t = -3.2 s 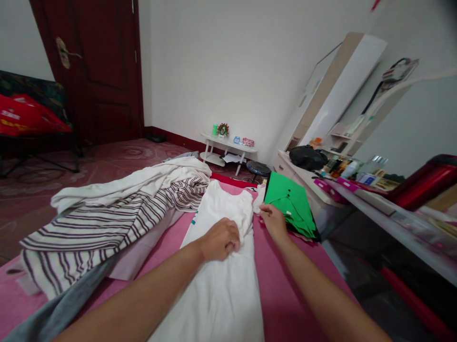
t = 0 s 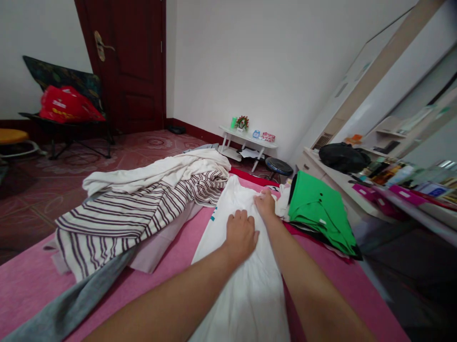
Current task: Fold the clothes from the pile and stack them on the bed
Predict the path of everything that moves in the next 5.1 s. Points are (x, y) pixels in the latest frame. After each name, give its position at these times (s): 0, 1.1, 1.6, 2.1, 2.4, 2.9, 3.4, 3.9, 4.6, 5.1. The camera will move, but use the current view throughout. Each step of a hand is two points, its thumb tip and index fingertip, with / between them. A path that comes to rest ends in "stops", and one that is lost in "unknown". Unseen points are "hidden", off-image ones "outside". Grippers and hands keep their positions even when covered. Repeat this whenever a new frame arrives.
white T-shirt with teal lettering: (239, 264) (231, 331) outside (246, 334) (235, 278) (236, 271) (254, 236) (251, 268) (246, 258) (245, 259)
left hand: (258, 229)/(251, 224) (188, 294)/(212, 295) outside unknown
right hand: (255, 196)/(259, 190) outside/(264, 308) outside (298, 301)/(282, 278) (274, 243)/(272, 236) (278, 229)/(277, 230) (305, 200)/(305, 201) (314, 314)/(300, 308) (257, 227)/(259, 214) (257, 227)/(260, 215)

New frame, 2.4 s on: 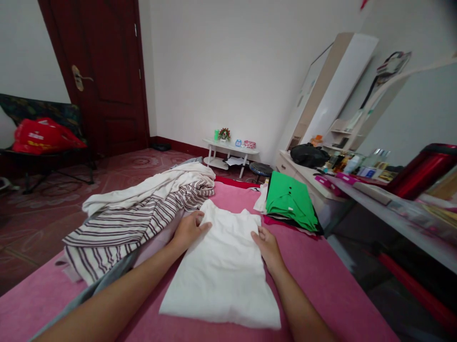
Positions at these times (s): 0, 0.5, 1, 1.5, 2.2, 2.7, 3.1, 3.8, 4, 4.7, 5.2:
white T-shirt with teal lettering: (224, 266) (225, 261) (233, 226) (232, 250) (234, 250) (233, 251) (234, 252) (232, 248) (233, 248) (240, 248) (240, 248)
left hand: (208, 224)/(204, 216) (208, 215)/(206, 213) unknown
right hand: (251, 231)/(251, 227) (256, 221)/(256, 222) (265, 192)/(267, 193) (281, 274)/(271, 273) (240, 223)/(241, 212) (240, 223)/(242, 213) (242, 230)/(248, 219) (243, 255)/(257, 231) (251, 245)/(263, 231) (254, 241)/(259, 232) (258, 241)/(258, 232)

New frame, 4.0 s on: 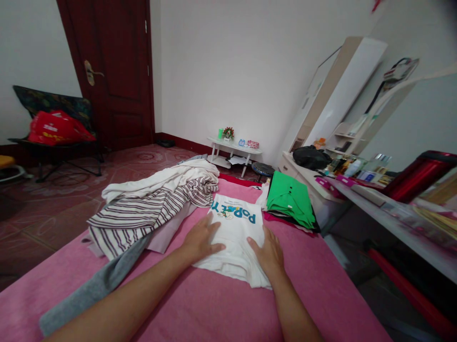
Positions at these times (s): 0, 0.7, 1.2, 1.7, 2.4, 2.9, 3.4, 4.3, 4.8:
white T-shirt with teal lettering: (235, 239) (241, 239) (242, 239) (240, 230) (281, 198) (297, 182) (293, 186) (287, 194) (287, 194)
left hand: (223, 247)/(219, 222) (228, 230)/(229, 221) (224, 241)/(231, 230) (243, 275)/(260, 275) (217, 225)/(223, 223) (220, 231)/(229, 232) (221, 233)/(230, 233) stops
right hand: (251, 237)/(263, 226) (254, 234)/(259, 226) (258, 234)/(258, 226) (230, 236)/(237, 231) (282, 207)/(279, 208) (294, 189)/(295, 189) unknown

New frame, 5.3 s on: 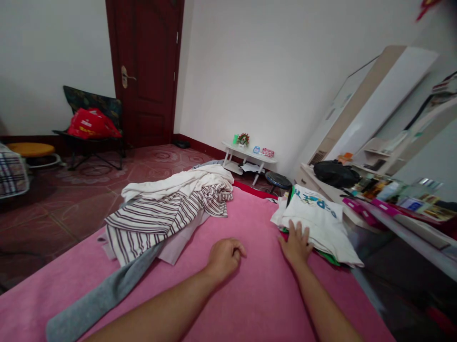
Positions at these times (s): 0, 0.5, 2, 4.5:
white long-sleeved top: (180, 181) (180, 181) (249, 228) (252, 289)
left hand: (235, 253)/(246, 256) (228, 261)/(242, 266) outside (260, 310)/(276, 290)
right hand: (284, 232)/(289, 221) (259, 247)/(264, 236) (269, 246)/(275, 234) (327, 244)/(323, 241)

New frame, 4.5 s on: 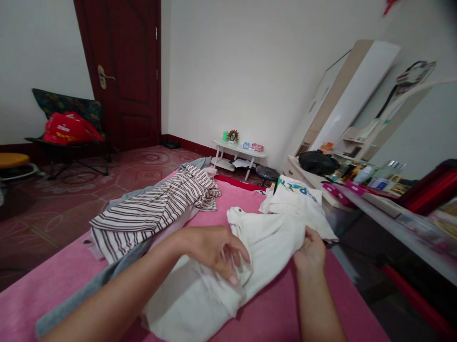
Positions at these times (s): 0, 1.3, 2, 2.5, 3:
white long-sleeved top: (232, 266) (223, 248) (217, 267) (226, 258) (220, 261)
left hand: (237, 280)/(253, 264) (201, 185)/(200, 179) (218, 185)/(216, 181) (204, 183)/(204, 169) (216, 192)/(212, 193)
right hand: (302, 224)/(299, 221) (303, 215)/(307, 209) (260, 217)/(258, 218) (382, 236)/(406, 238) (275, 223)/(284, 206)

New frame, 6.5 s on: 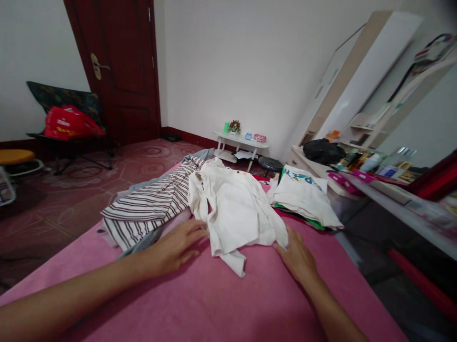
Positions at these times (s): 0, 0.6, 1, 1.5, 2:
left hand: (197, 248)/(213, 235) (213, 249)/(226, 233) (182, 172)/(189, 167) (214, 247)/(230, 240) (191, 234)/(198, 234)
right hand: (277, 242)/(283, 227) (271, 220)/(271, 213) (265, 231)/(263, 227) (264, 239)/(258, 233) (297, 236)/(295, 229)

